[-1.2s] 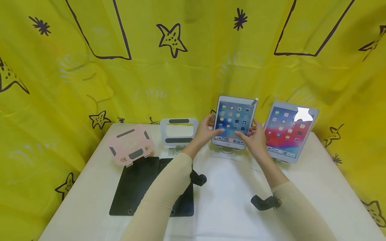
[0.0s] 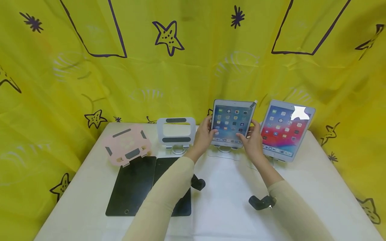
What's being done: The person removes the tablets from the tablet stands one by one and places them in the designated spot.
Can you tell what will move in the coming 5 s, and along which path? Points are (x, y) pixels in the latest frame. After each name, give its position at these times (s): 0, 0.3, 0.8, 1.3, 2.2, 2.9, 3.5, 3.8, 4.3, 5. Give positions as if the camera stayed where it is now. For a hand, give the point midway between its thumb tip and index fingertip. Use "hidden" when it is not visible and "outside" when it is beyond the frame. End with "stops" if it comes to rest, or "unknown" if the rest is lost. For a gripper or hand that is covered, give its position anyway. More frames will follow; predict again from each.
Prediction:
white tablet with blue screen: (232, 124) (232, 124) (230, 128) (227, 138) (220, 160) (215, 177) (214, 182) (214, 183) (213, 185) (214, 187)
left hand: (218, 123) (219, 124) (217, 128) (215, 138) (208, 159) (203, 176) (201, 181) (200, 183) (200, 175) (213, 161)
right hand: (247, 127) (248, 128) (247, 132) (245, 140) (237, 162) (232, 178) (230, 183) (230, 184) (229, 185) (246, 165)

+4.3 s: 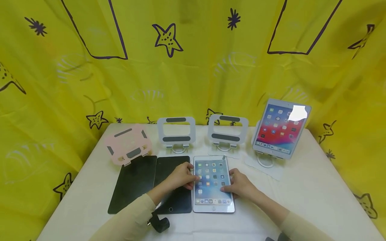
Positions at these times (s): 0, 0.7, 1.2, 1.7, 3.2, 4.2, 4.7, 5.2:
white tablet with red and blue screen: (281, 129) (281, 129) (281, 129) (281, 129) (282, 129) (283, 129) (284, 130) (286, 134)
left hand: (200, 173) (212, 159) (223, 153) (234, 144) (264, 133) (268, 131) stops
right hand: (229, 183) (245, 163) (258, 155) (276, 148) (304, 130) (300, 134) (302, 138) (303, 141)

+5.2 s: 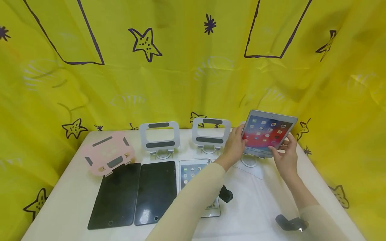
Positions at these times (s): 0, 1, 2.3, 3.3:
white tablet with red and blue screen: (267, 134) (260, 135) (244, 160) (240, 180)
left hand: (249, 132) (244, 135) (233, 160) (229, 181)
right hand: (282, 140) (277, 140) (263, 163) (258, 179)

